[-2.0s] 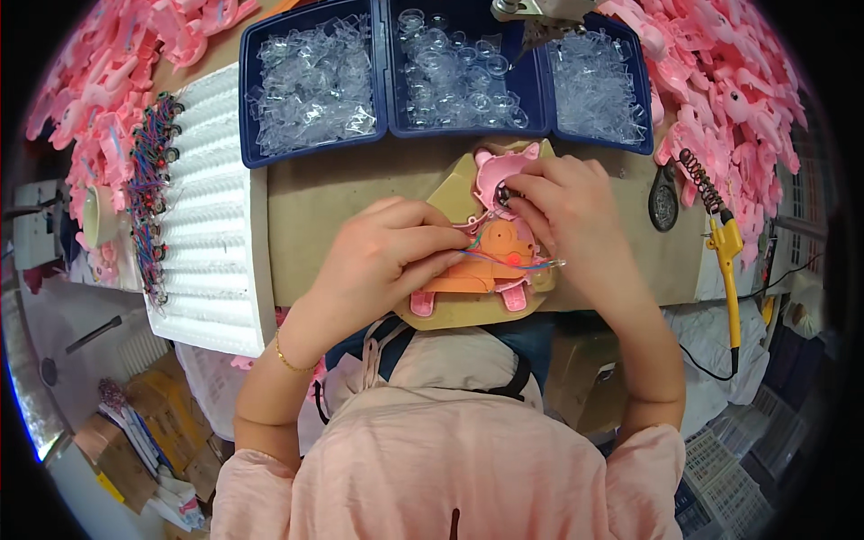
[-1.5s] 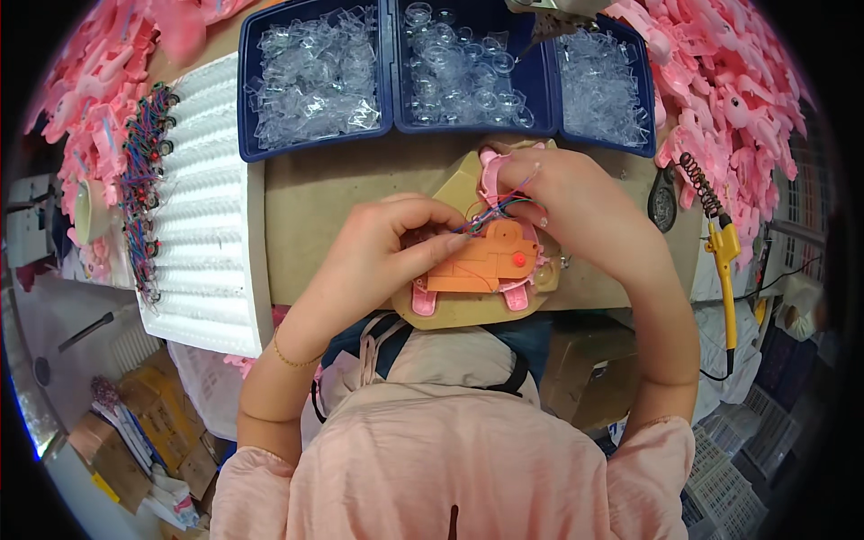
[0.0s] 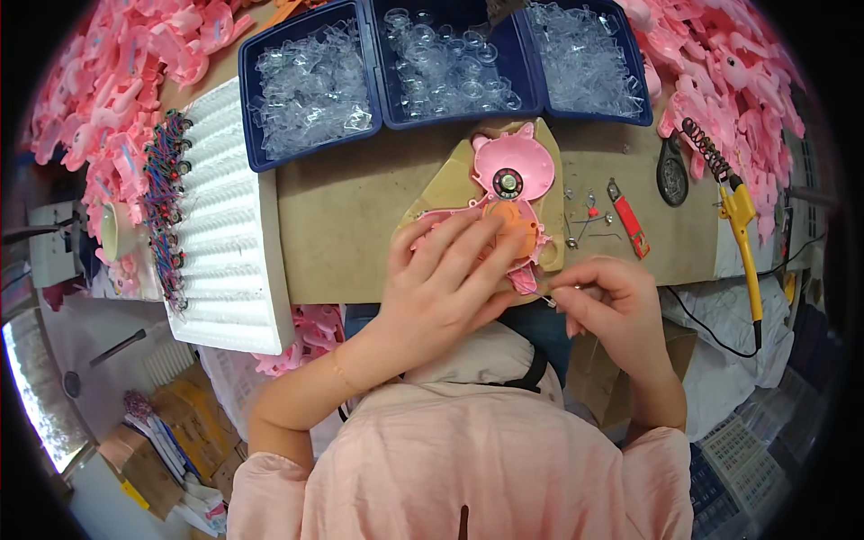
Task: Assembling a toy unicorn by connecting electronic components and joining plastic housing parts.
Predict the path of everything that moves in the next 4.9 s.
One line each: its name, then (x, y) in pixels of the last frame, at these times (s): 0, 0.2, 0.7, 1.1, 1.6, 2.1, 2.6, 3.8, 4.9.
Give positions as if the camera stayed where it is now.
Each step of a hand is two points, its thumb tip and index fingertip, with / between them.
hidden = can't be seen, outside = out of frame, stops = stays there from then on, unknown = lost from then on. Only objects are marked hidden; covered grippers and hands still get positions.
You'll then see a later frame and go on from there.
left hand: (497, 286)/(509, 241) (480, 281)/(495, 254) (473, 293)/(498, 269) (470, 299)/(499, 269) (479, 307)/(485, 279) (481, 309)/(487, 280) (481, 304)/(508, 273) (462, 251)/(486, 198) (112, 260)/(167, 187)
right hand: (560, 286)/(554, 280) (564, 271)/(567, 264) (545, 310)/(551, 300) (552, 251)/(551, 233) (549, 256)/(549, 245) (549, 264)/(548, 249) (551, 249)/(557, 236) (518, 64)/(517, 61) (546, 281)/(563, 253)

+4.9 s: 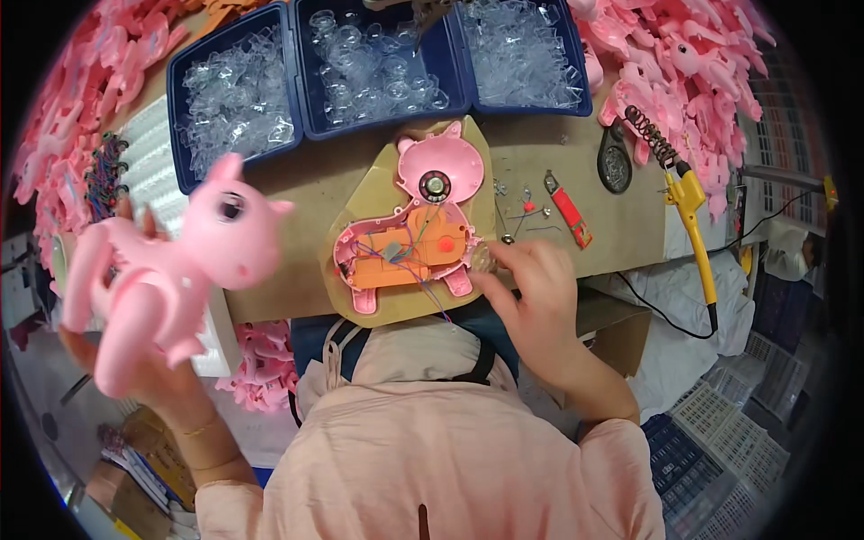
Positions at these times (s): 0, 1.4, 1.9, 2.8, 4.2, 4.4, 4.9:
pink unicorn cover half with screw holes: (169, 277) (300, 227) (325, 219) (359, 231) (435, 224) (446, 226) (411, 233)
left hand: (56, 307)/(99, 220) (258, 243)/(280, 220) (331, 259)/(320, 230) (376, 278)/(351, 244) (380, 303)/(379, 276) (389, 288)/(401, 260) (400, 321)/(418, 281)
right hand: (480, 279)/(495, 249) (460, 322)/(433, 309) (419, 302)/(422, 283) (394, 277)/(393, 261) (412, 277)/(394, 196) (430, 274)/(415, 200) (441, 272)/(386, 186)

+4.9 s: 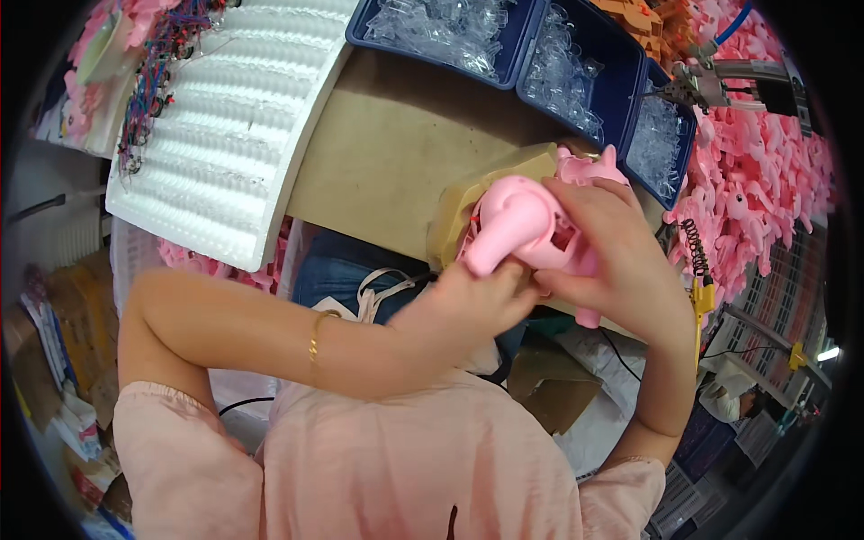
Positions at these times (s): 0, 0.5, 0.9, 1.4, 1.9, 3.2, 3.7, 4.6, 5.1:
pink unicorn cover half with screw holes: (547, 229) (541, 233) (542, 233) (564, 203) (529, 223) (541, 219) stops
black hanging power screwdriver: hidden hidden hidden hidden hidden hidden (789, 205) (787, 286) (802, 300)
left hand: (472, 298)/(512, 270) (444, 252)/(471, 221) (448, 254)/(475, 222) (549, 278)/(576, 207) (521, 268)/(573, 228) (559, 273)/(571, 222) (563, 266)/(581, 198) (538, 241)/(582, 192) (545, 236)/(586, 190)
right hand: (557, 273)/(560, 184) (548, 287)/(542, 200) (547, 289)/(541, 204) (548, 269)/(545, 210) (540, 296)/(520, 305) unknown

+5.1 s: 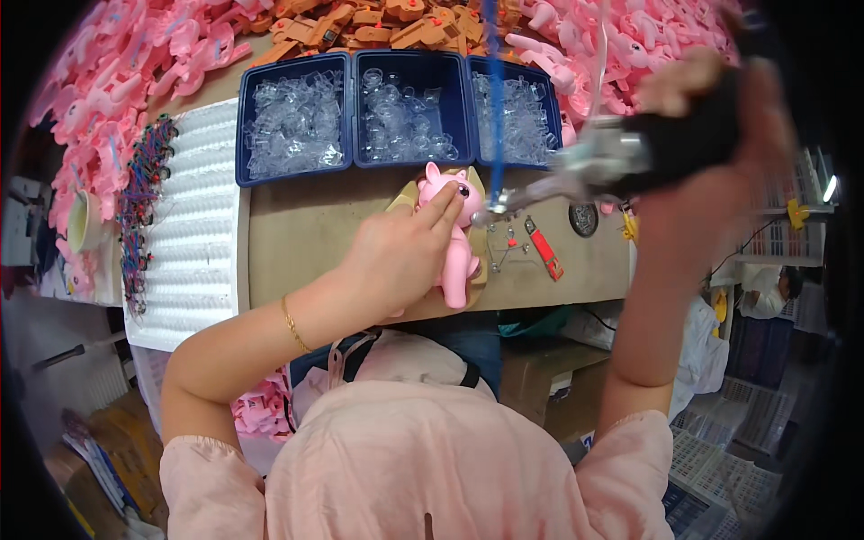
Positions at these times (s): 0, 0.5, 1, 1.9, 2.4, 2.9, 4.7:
black hanging power screwdriver: (655, 146) (654, 246) (702, 149) (633, 104) (590, 141) (569, 98) (539, 20)
clear plastic insert: hidden hidden hidden (323, 153) hidden hidden (362, 280)
left hand: (437, 253)/(451, 200) (429, 247)/(450, 197) (371, 150)/(375, 141) (335, 147)/(333, 144) (382, 336)/(388, 319) (398, 347)/(392, 339) (349, 281)/(357, 267)
right hand: (765, 95)/(708, 36) (779, 225)/(719, 113) unknown

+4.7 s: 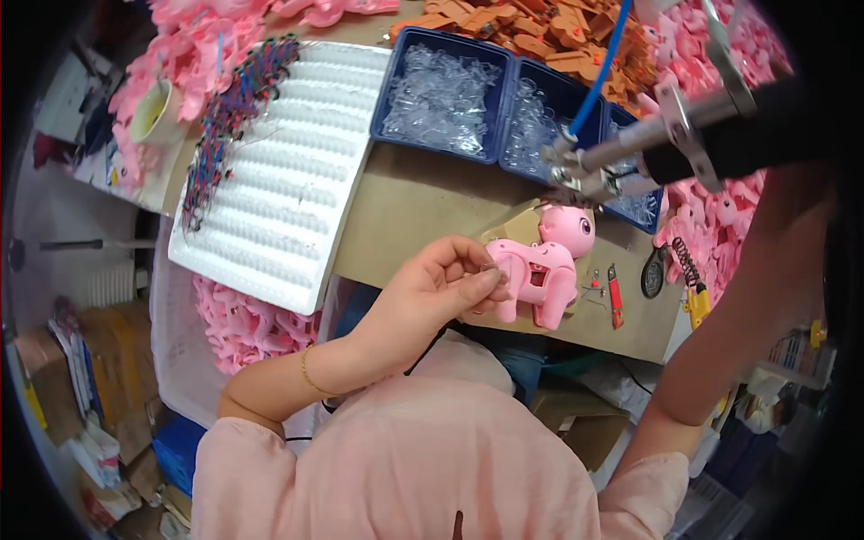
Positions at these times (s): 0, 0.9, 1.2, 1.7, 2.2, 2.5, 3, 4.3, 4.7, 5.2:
pink unicorn shell half (base of the assembled toy): hidden hidden hidden hidden (466, 221) (449, 234) (428, 277) (467, 329) (492, 318) (460, 292)
pink unicorn cover half with screw holes: (543, 262) (543, 262) (543, 262) (544, 255) (480, 239) hidden hidden (465, 367) (495, 354) (484, 323)
orange gearbox: hidden hidden hidden hidden hidden (435, 277) (438, 328) hidden hidden hidden
round clear plastic cap: hidden hidden hidden hidden hidden (396, 194) (368, 260) (419, 376) (452, 362) hidden
black hanging power screwdriver: (722, 132) (678, 123) (668, 121) stops
clear plastic insert: (494, 278) (530, 276) hidden hidden hidden hidden hidden hidden hidden hidden
small clear plastic peg: hidden hidden hidden hidden hidden (640, 207) (506, 332) hidden hidden hidden
left hand: (485, 274)/(490, 263) (503, 296)/(521, 243) (503, 294)/(524, 247) (501, 307)/(526, 263) (456, 254)/(442, 212) (410, 268)/(446, 229) (432, 332)/(430, 275) (444, 348)/(454, 296) (460, 359)/(464, 301) (420, 292)/(442, 279)

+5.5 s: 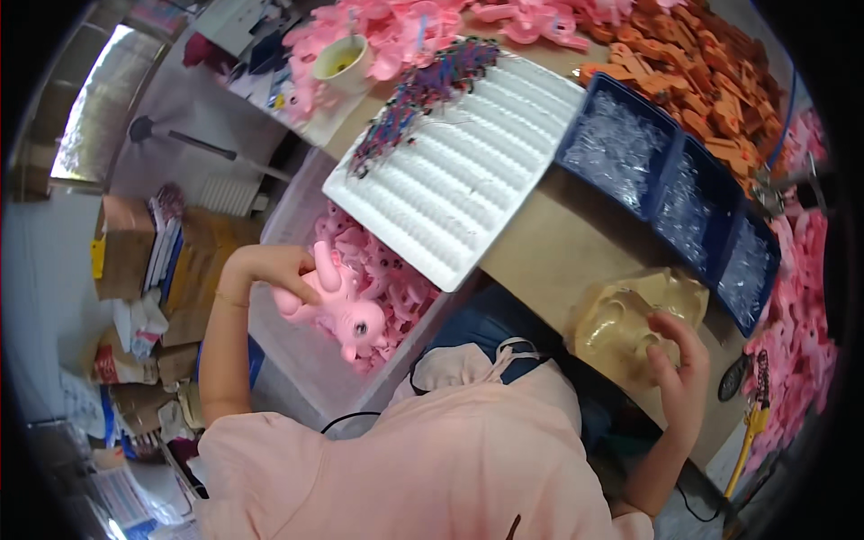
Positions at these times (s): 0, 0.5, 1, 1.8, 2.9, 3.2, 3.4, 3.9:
tan moulded assembly jig: (632, 324) (666, 327) stops
pink unicorn shell half: hidden hidden hidden (680, 337) (647, 320) stops
orange gearbox: hidden hidden hidden (576, 71) (632, 324) (635, 323) (638, 327) (629, 356)
small red cap: (682, 367) (682, 367) (682, 367) hidden (636, 353) (650, 332) hidden hidden
left hand: (317, 308)/(321, 290) (580, 128)/(579, 123) (682, 75)/(691, 61) (640, 103)/(635, 68) (627, 323)/(626, 300) (622, 351)/(636, 305) (618, 351)/(639, 305) (593, 361)/(638, 333)
right hand: (646, 355)/(656, 318) (723, 301)/(722, 299) (759, 242)/(768, 230) (667, 363)/(680, 335) (649, 364)/(663, 353) (658, 339)/(670, 337) (658, 336)/(660, 338) (641, 386)/(668, 350)

